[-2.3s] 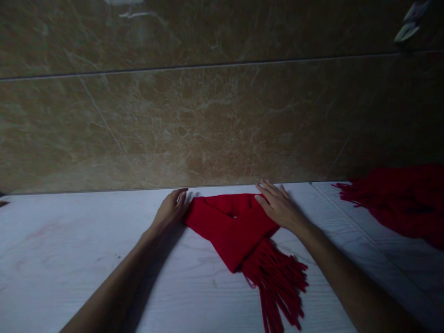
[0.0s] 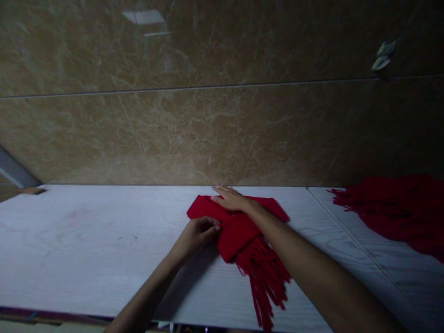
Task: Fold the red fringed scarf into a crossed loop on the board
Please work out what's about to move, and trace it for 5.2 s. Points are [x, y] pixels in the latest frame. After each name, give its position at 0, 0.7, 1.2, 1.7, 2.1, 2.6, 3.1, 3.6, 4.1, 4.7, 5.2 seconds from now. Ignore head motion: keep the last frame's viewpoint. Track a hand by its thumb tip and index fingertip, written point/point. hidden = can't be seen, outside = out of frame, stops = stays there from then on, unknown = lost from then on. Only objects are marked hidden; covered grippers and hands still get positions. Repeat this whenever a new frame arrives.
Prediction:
red fringed scarf: [237, 231] [237, 244] [237, 242] [238, 240] [233, 247] [234, 266] [231, 260] [230, 255] [233, 258] [233, 246] [232, 244]
left hand: [222, 227]/[219, 229] [220, 237]/[218, 235] [219, 223]/[220, 226] [216, 192]/[221, 190] [222, 196]/[210, 204] [223, 195]/[209, 203] [209, 260]/[206, 265] [207, 251]/[203, 257] [211, 197]/[201, 208] [206, 195]/[204, 195] [218, 202]/[224, 195]
right hand: [212, 198]/[211, 188] [200, 206]/[200, 196] [263, 226]/[265, 233] [245, 248]/[247, 242] [247, 261]/[249, 256] [247, 291]/[244, 286] [238, 278]/[235, 266] [242, 305]/[239, 297] [272, 201]/[274, 215] [261, 193]/[262, 193] [242, 201]/[239, 194]

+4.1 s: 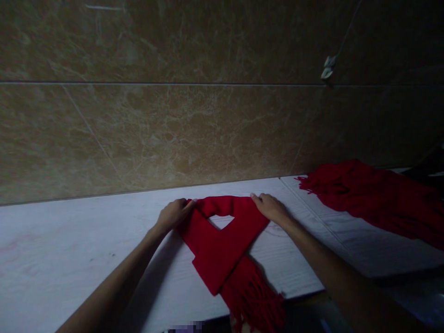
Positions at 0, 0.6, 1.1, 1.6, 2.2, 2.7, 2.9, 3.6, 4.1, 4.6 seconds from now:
red fringed scarf: [223, 252] [221, 241] [221, 239] [220, 238] [222, 237] [222, 237] [222, 238] [224, 239] [223, 235] [221, 234]
left hand: [195, 198]/[187, 210] [190, 196]/[187, 196] [203, 202]/[209, 194] [201, 197]/[201, 190] [186, 195]/[181, 207] [207, 210]/[212, 201] [208, 214]/[213, 205] [215, 209]/[216, 195] [200, 208]/[203, 197] [210, 207]/[209, 197]
right hand: [253, 194]/[256, 206] [243, 187]/[243, 188] [226, 198]/[222, 191] [228, 189]/[226, 185] [244, 188]/[248, 197] [226, 204]/[223, 196] [225, 208]/[222, 198] [217, 209]/[215, 195] [230, 203]/[228, 193] [228, 204]/[226, 194]

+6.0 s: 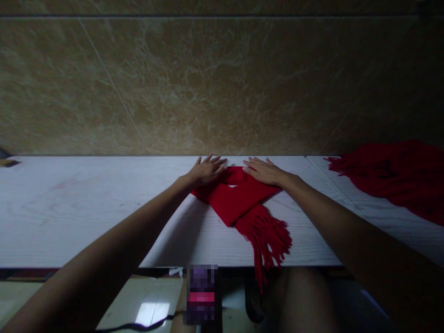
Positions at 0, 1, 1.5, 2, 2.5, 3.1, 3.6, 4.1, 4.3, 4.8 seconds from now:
left hand: [225, 170]/[226, 163] [236, 177]/[236, 166] [225, 173]/[224, 164] [227, 173]/[227, 164] [221, 175]/[223, 165] [227, 179]/[228, 168] [224, 177]/[228, 169] [222, 176]/[226, 168] stops
right hand: [240, 169]/[240, 163] [236, 175]/[234, 166] [242, 169]/[242, 162] [240, 172]/[238, 162] [242, 175]/[241, 165] [238, 178]/[237, 166] stops

